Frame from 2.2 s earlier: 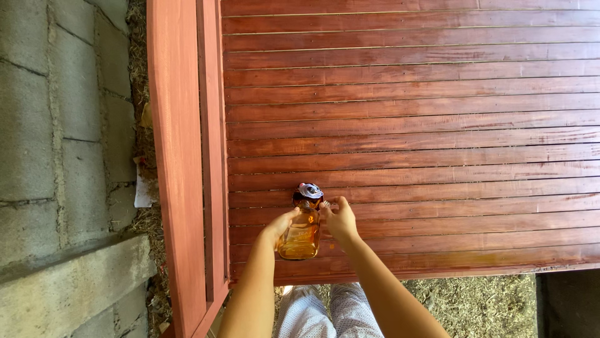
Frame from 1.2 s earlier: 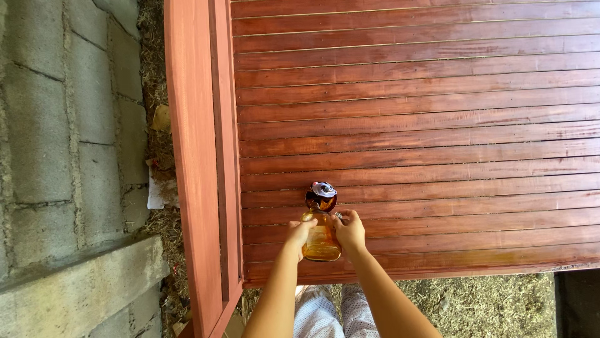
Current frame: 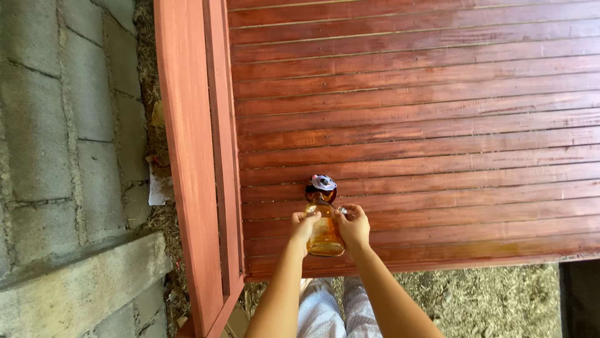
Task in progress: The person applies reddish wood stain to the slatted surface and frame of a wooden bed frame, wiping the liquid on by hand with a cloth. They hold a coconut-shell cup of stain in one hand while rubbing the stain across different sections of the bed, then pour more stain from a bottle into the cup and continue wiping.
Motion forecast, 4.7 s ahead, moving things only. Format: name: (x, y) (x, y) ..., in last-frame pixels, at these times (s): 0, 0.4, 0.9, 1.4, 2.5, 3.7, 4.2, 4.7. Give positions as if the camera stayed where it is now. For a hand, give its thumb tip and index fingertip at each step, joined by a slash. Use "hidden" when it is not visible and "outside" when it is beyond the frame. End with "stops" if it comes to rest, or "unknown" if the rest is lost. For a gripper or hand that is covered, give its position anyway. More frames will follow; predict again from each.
glass bottle of amber liquid: (324, 230) (324, 230) (322, 224) (318, 224) (321, 179) (370, 207) (436, 274) outside
small metal bottle cap: (343, 210) (342, 211) (354, 205) (354, 205) (352, 168) (422, 210) (478, 295) hidden
left hand: (322, 208)/(309, 212) (323, 209)/(312, 213) (323, 205)/(326, 213) (322, 205)/(323, 212) (321, 194)/(314, 167) (360, 223)/(372, 196) (413, 277)/(438, 257) outside
right hand: (335, 207)/(343, 205) (335, 209)/(342, 206) (349, 204)/(353, 203) (349, 204)/(354, 202) (357, 172)/(344, 158) (414, 220)/(420, 204) (468, 297)/(480, 292) outside

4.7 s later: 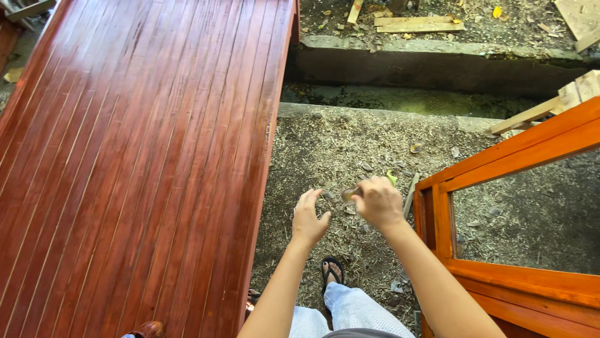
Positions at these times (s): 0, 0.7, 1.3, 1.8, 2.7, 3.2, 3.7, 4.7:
glass bottle of amber liquid: (354, 192) (372, 198) hidden hidden hidden hidden hidden hidden
dark round stain cup: (134, 336) (134, 336) (134, 336) (134, 336) (134, 336) outside outside outside
cloth-wrapped paintbrush: outside outside outside outside (139, 329) (159, 337) outside outside
left hand: (328, 214)/(318, 190) (354, 203)/(351, 180) (285, 210)/(264, 191) (220, 263)/(196, 261) (214, 297)/(186, 327) (202, 296)/(184, 322) (212, 326)/outside outside
right hand: (355, 197)/(362, 194) (400, 196)/(406, 180) (302, 191)/(293, 164) (225, 261)/(198, 246) (185, 302)/(166, 302) (207, 303)/(192, 306) outside/(192, 332) outside

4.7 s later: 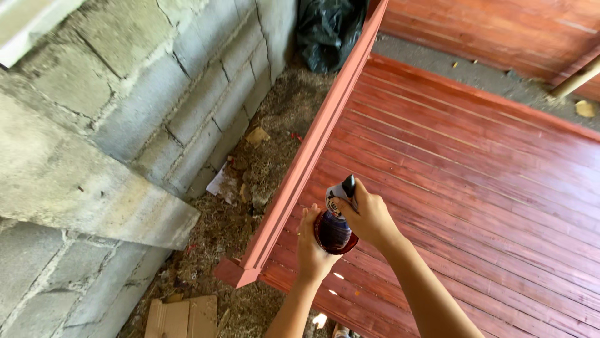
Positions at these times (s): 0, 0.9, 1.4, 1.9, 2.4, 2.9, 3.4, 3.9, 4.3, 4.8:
dark round stain cup: (335, 233) (331, 230) (342, 226) (361, 239) (372, 231) (379, 234) (384, 241) (376, 233) (369, 217) (371, 213)
cloth-wrapped paintbrush: (339, 203) (336, 206) (374, 196) (376, 193) (398, 187) (381, 201) (367, 222) (405, 211) (405, 202) (408, 193)
left hand: (348, 241)/(317, 209) (343, 231)/(325, 191) (346, 233)/(330, 189) (356, 242)/(349, 198) (365, 237)/(359, 193) (370, 235)/(366, 194) (375, 235)/(370, 197) (371, 239)/(364, 191) (369, 228)/(358, 181) (369, 224)/(356, 178)
right hand: (337, 200)/(347, 190) (333, 210)/(343, 187) (369, 182)/(373, 181) (367, 184)/(371, 184) (388, 177)/(395, 176) (373, 202)/(386, 191) (364, 226)/(371, 211) (406, 217)/(398, 197) (408, 201)/(407, 186) (406, 189)/(404, 180)

